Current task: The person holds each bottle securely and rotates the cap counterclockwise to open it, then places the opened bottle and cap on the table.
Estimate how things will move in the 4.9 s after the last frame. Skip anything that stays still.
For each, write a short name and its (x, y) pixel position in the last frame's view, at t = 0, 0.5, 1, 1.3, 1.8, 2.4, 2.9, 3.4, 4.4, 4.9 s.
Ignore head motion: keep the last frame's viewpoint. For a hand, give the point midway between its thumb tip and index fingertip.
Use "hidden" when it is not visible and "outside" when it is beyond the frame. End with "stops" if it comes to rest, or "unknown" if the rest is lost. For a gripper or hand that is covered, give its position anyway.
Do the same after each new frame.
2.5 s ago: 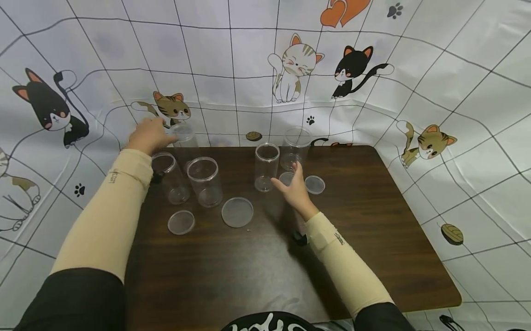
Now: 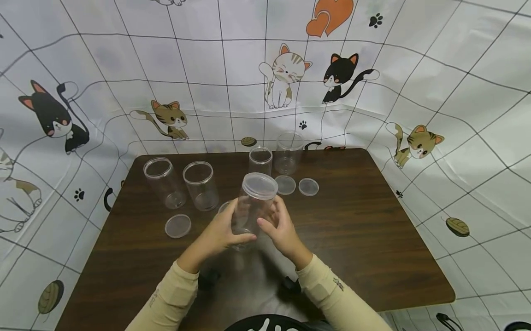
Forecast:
tall clear plastic jar: (249, 214) (257, 217) (256, 229) (254, 222) (251, 220) (249, 226) (244, 212) (247, 229) (241, 222) (244, 229)
round translucent screw lid: (260, 185) (272, 196) (271, 199) (266, 194) (264, 194) (259, 194) (256, 185) (260, 197) (255, 192) (252, 197)
left hand: (250, 216) (247, 218) (256, 234) (254, 225) (247, 223) (250, 228) (241, 215) (249, 232) (244, 224) (246, 231)
right hand: (258, 203) (265, 193) (262, 198) (271, 194) (259, 192) (265, 187) (259, 187) (253, 199) (251, 193) (248, 196)

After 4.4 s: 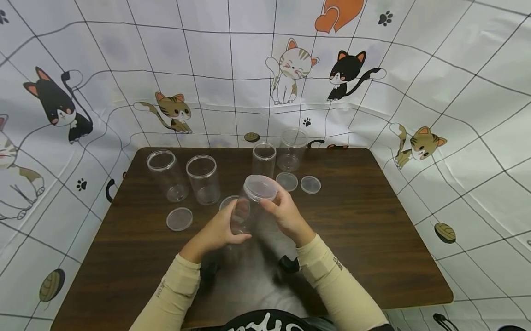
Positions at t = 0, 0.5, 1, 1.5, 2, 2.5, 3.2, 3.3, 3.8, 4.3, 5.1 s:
tall clear plastic jar: (246, 217) (249, 224) (241, 207) (241, 222) (245, 223) (242, 205) (247, 228) (243, 224) (240, 207) (242, 222) (235, 209)
round translucent screw lid: (261, 188) (259, 193) (252, 180) (253, 191) (254, 188) (252, 179) (257, 194) (252, 188) (252, 181) (256, 193) (244, 179)
left hand: (247, 219) (250, 227) (241, 211) (245, 225) (249, 224) (241, 209) (249, 229) (247, 225) (239, 210) (245, 223) (237, 212)

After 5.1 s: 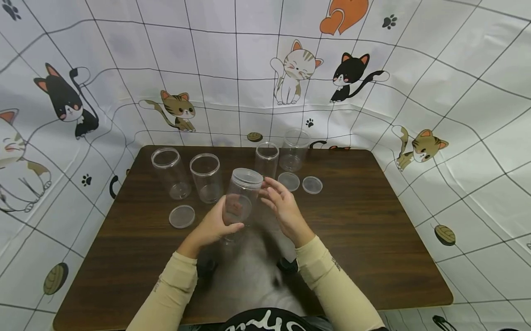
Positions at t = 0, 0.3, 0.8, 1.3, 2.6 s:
tall clear plastic jar: (238, 207) (240, 202) (243, 210) (216, 203) (208, 209)
round translucent screw lid: (247, 177) (250, 176) (257, 186) (276, 173) (285, 209)
left hand: (240, 210) (237, 206) (244, 214) (216, 208) (206, 213)
right hand: (262, 182) (260, 183) (251, 183) (272, 169) (279, 208)

